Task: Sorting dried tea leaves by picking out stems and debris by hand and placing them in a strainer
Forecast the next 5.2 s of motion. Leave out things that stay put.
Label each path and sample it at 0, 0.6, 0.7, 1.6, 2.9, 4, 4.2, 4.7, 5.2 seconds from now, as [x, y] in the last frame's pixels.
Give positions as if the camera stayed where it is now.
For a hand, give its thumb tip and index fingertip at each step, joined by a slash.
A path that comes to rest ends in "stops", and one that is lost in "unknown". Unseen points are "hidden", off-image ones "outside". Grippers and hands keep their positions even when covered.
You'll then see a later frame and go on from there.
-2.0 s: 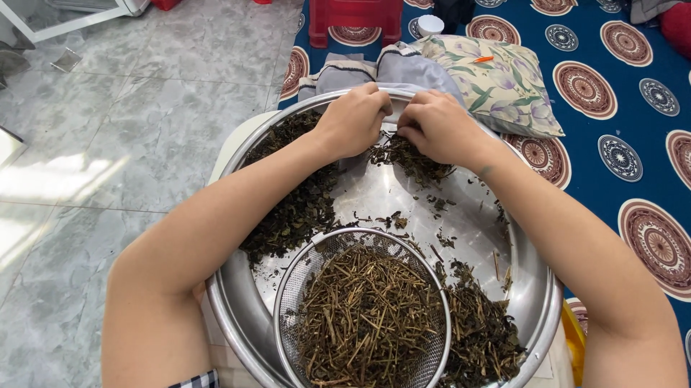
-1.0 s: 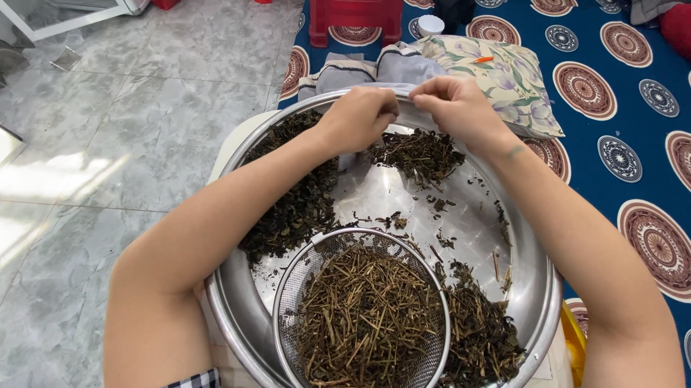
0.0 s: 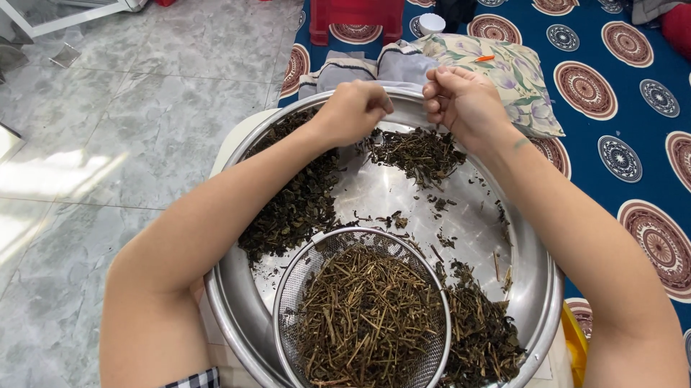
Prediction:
left hand: [383, 111]/[391, 115] [387, 125]/[383, 124] [384, 126]/[380, 125] [386, 76]/[399, 118] [368, 81]/[372, 120] [355, 63]/[358, 96] [354, 65]/[357, 98] [363, 63]/[369, 105] [346, 54]/[352, 89]
right hand: [436, 73]/[428, 77] [406, 125]/[401, 117] [401, 134]/[394, 125] [382, 103]/[375, 97] [376, 112]/[374, 111] [370, 143]/[374, 153] [367, 144]/[373, 151] [367, 108]/[371, 105] [353, 149]/[365, 153]

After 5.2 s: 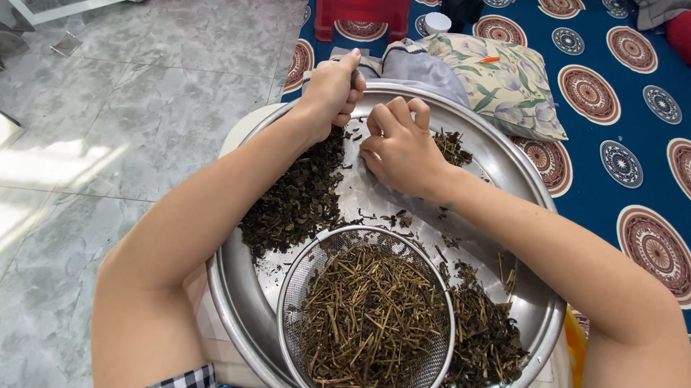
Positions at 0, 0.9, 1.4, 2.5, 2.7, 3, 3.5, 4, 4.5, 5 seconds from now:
left hand: [356, 49]/[361, 85] [363, 51]/[367, 94] [355, 51]/[357, 85] [394, 81]/[380, 109] [376, 69]/[374, 108] stops
right hand: [360, 146]/[372, 151] [375, 126]/[379, 124] [368, 129]/[354, 121] [370, 112]/[380, 108] [376, 107]/[380, 110] [388, 147]/[368, 146] [394, 147]/[376, 150] [397, 152]/[377, 155] [395, 147]/[377, 145] [387, 146]/[381, 139]

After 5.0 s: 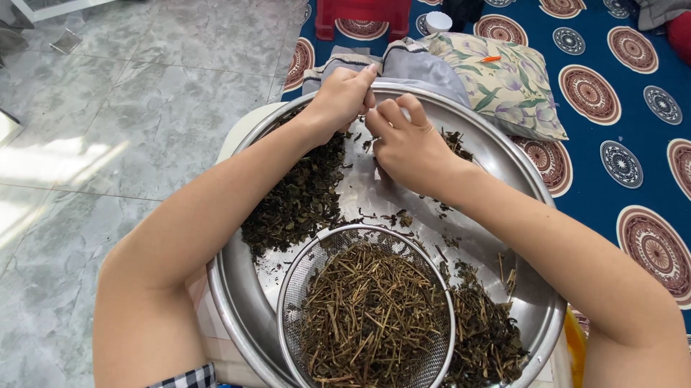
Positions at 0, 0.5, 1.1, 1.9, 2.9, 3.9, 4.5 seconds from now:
small clump of dried tea leaves and stems: [451, 145] [451, 145] [395, 158] hidden [402, 162] hidden [408, 167]
left hand: [376, 64]/[371, 105] [390, 91]/[379, 132] [371, 60]/[367, 97] stops
right hand: [388, 145]/[382, 138] [386, 118]/[387, 120] [398, 143]/[373, 140] [385, 153]/[381, 149] [409, 141]/[389, 142] [401, 146]/[374, 139] [368, 154]/[373, 148]

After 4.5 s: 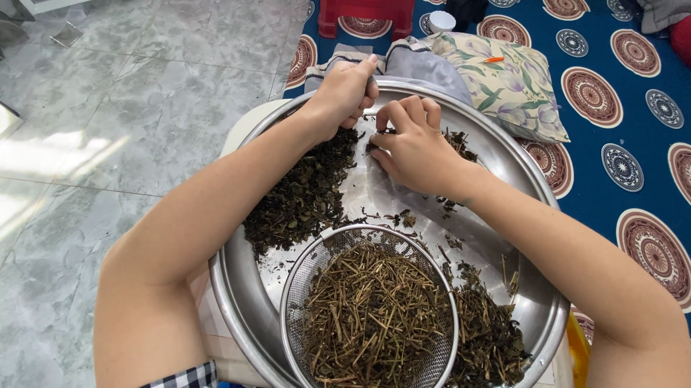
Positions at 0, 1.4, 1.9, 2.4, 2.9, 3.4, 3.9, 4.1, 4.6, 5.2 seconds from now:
small clump of dried tea leaves and stems: [456, 147] [456, 147] [456, 147] [456, 147] [456, 147] [456, 147] hidden hidden hidden [402, 157]
left hand: [374, 55]/[373, 93] [377, 55]/[374, 91] [404, 57]/[382, 112] [402, 78]/[381, 114] [396, 70]/[376, 107] stops
right hand: [372, 153]/[378, 146] [390, 146]/[386, 141] [383, 113]/[392, 107] [405, 132]/[374, 126] [407, 130]/[387, 130] [403, 139]/[383, 137] [397, 142]/[377, 138] [394, 155]/[374, 154] [402, 166]/[376, 166] [407, 141]/[388, 142]

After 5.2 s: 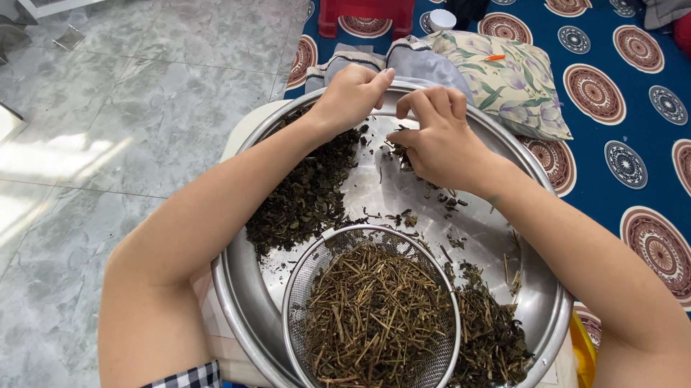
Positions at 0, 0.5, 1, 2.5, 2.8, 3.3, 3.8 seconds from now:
small clump of dried tea leaves and stems: [403, 157] [430, 151] [454, 146] [401, 168] [395, 167] [388, 169] [413, 165]
left hand: [394, 69]/[376, 108] [394, 71]/[376, 109] [393, 71]/[376, 109] [384, 62]/[370, 91] [389, 62]/[365, 85] [389, 61]/[365, 89] [396, 84]/[384, 120]
right hand: [408, 141]/[389, 142] [403, 162]/[383, 160] [392, 179]/[374, 174] [410, 153]/[402, 153] [398, 166]/[399, 164] [393, 163]/[397, 158] [398, 124]/[401, 129]

